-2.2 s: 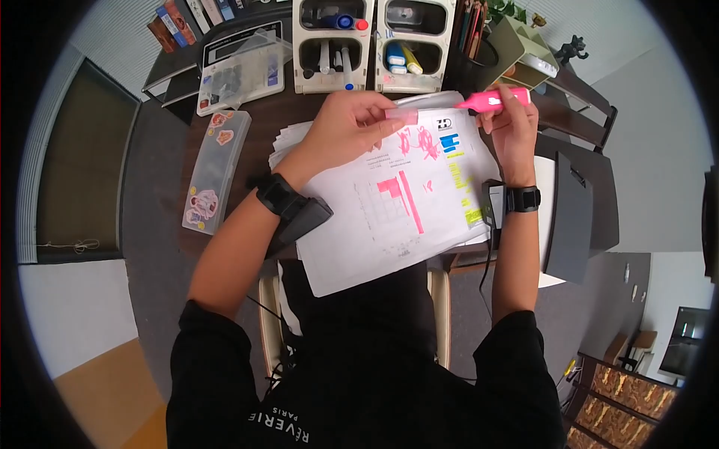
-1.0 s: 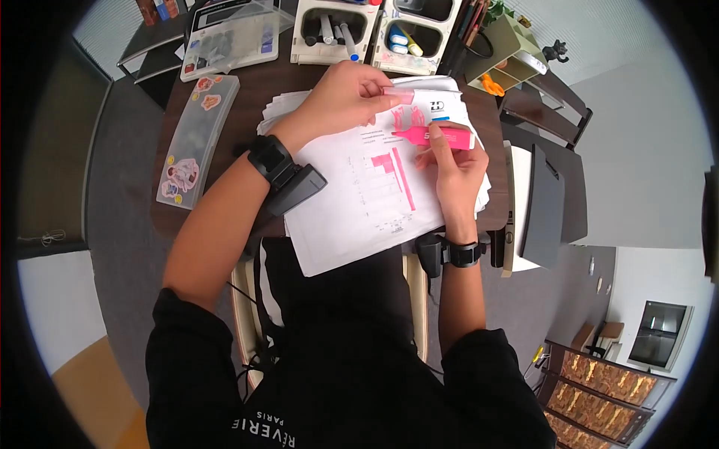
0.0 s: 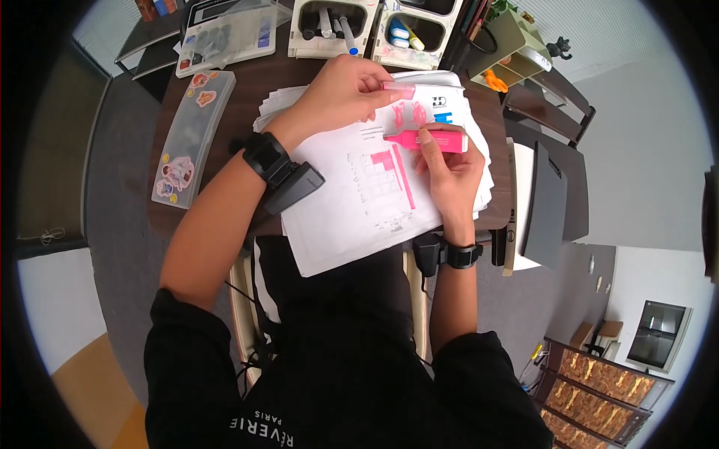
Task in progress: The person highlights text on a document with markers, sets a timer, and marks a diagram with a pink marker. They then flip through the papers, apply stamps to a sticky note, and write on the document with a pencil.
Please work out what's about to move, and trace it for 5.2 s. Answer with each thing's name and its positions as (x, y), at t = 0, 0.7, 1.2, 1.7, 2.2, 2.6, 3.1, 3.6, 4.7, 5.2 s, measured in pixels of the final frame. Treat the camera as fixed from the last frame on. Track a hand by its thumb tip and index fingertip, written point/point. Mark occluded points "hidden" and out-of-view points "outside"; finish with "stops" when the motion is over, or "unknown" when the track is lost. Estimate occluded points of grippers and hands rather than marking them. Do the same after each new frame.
pink highlighter: (429, 140) (429, 141) (440, 139) (445, 140) (430, 138) (427, 139) (438, 138) (440, 139) (411, 138) (409, 140)
right hand: (421, 134)/(422, 132) (421, 133)/(423, 134) (431, 130)/(432, 133) (436, 130)/(438, 134) (420, 132)/(422, 129) (416, 134)/(419, 129) (430, 129)/(431, 134) (430, 133)/(432, 128) (402, 133)/(402, 129) (398, 137)/(400, 132)

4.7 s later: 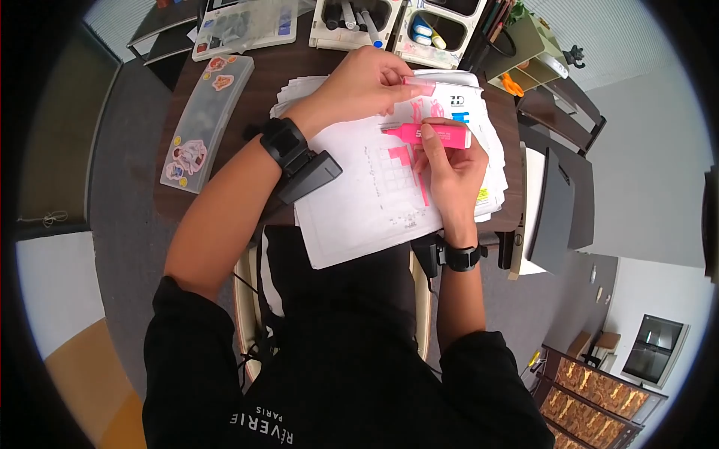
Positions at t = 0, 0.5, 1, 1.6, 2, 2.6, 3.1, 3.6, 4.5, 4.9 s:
pink highlighter: (430, 135) (428, 136) (433, 137) (428, 136) (425, 136) (445, 134) (450, 133) (433, 132) (434, 134) (451, 134)
right hand: (422, 129)/(422, 125) (418, 132)/(420, 128) (424, 129)/(425, 130) (418, 132)/(421, 124) (416, 132)/(418, 127) (438, 126)/(438, 127) (444, 129)/(444, 122) (423, 132)/(428, 122) (424, 132)/(428, 127) (444, 127)/(448, 126)

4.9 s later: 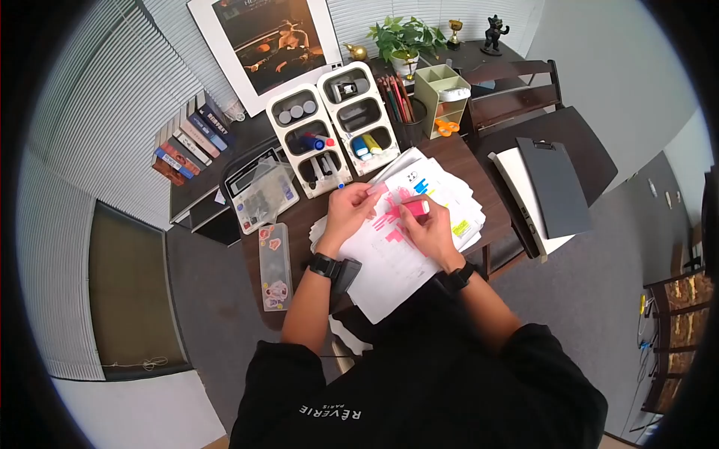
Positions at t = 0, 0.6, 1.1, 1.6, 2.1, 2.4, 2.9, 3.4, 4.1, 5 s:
pink highlighter: (409, 209) (415, 221) (426, 196) (417, 207) (421, 207) (423, 152) (379, 140) stops
translucent pink highlighter cap: (377, 190) (378, 190) (376, 190) (386, 205) (389, 203) (397, 146) hidden hidden hidden hidden
left hand: (377, 195)/(375, 190) (376, 197)/(376, 192) (374, 196)/(376, 188) (386, 209)/(391, 202) (388, 209)/(393, 198) (380, 194)/(382, 178) (378, 194)/(384, 184) (375, 190)/(382, 183) (366, 193)/(371, 186) (391, 303)/(390, 295)
right hand: (402, 208)/(406, 204) (402, 226)/(401, 221) (417, 202)/(417, 193) (415, 210)/(414, 203) (415, 212)/(413, 207) (424, 159)/(422, 152) (413, 161)/(414, 138) (466, 161)/(472, 164) (468, 230)/(476, 214) (484, 228)/(485, 215)

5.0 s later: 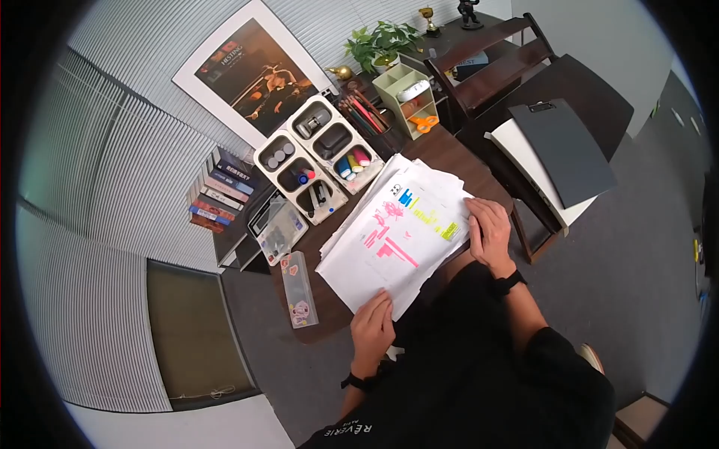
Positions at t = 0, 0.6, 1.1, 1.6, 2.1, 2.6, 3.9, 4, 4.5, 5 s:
stapled document with diagrams: (392, 244) (392, 243) (390, 247) (396, 245) (425, 228) (421, 232) (404, 245) stops
left hand: (393, 308)/(390, 301) (382, 296)/(382, 291) (370, 294)/(369, 290) (374, 308)/(364, 299) (389, 286)/(371, 261) unknown
right hand: (474, 218)/(470, 204) (470, 227)/(472, 203) (451, 252)/(443, 237) (457, 227)/(460, 221) (492, 192)/(491, 199) (495, 192)/(496, 204) (435, 271)/(424, 245) (433, 273)/(420, 247) (433, 280)/(417, 253) (422, 281)/(415, 266)

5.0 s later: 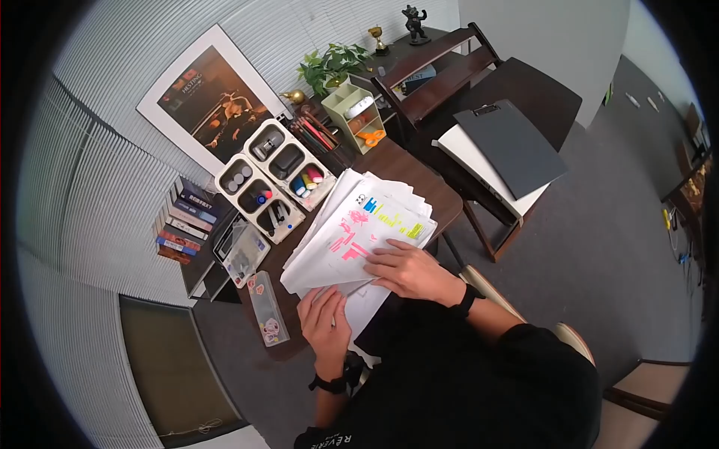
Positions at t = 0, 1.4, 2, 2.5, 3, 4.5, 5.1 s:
stapled document with diagrams: (359, 249) (379, 258) (357, 256) (355, 260) (371, 266) (374, 258) (383, 255)
left hand: (339, 300)/(339, 294) (362, 297)/(347, 274) (349, 296)/(336, 277) (346, 295)/(336, 280) (291, 329)/(295, 324) unknown
right hand: (381, 282)/(372, 268) (456, 174)/(451, 171) (398, 229)/(394, 231) (399, 236)/(396, 242) (471, 170)/(456, 172) (439, 203)/(434, 205) (451, 204)/(442, 202)

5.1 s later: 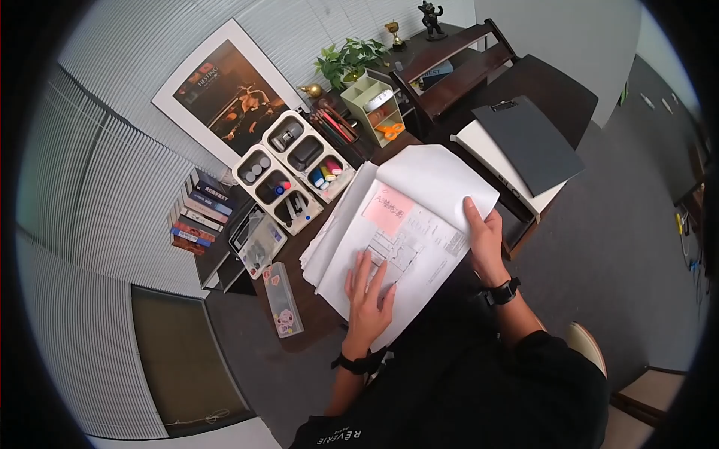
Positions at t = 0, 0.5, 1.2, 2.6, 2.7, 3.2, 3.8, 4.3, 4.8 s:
stapled document with diagrams: (402, 247) (398, 256) (399, 254) (396, 260) (389, 256) (384, 237) (393, 255) (384, 258) (373, 246)
left hand: (394, 289)/(387, 264) (357, 270)/(336, 238) (341, 266)/(330, 249) (336, 273)/(336, 257) (324, 267)/(323, 253) (336, 257)/(315, 237) (348, 260)/(345, 248) (341, 267)/(332, 249) (318, 271)/(310, 262)
right hand: (471, 198)/(461, 195) (453, 193)/(443, 186) (443, 222)/(453, 180) (419, 258)/(417, 210) (418, 233)/(424, 216) (426, 179)/(423, 174) (409, 190)/(411, 189) (423, 195)/(425, 196) (433, 209)/(446, 205)

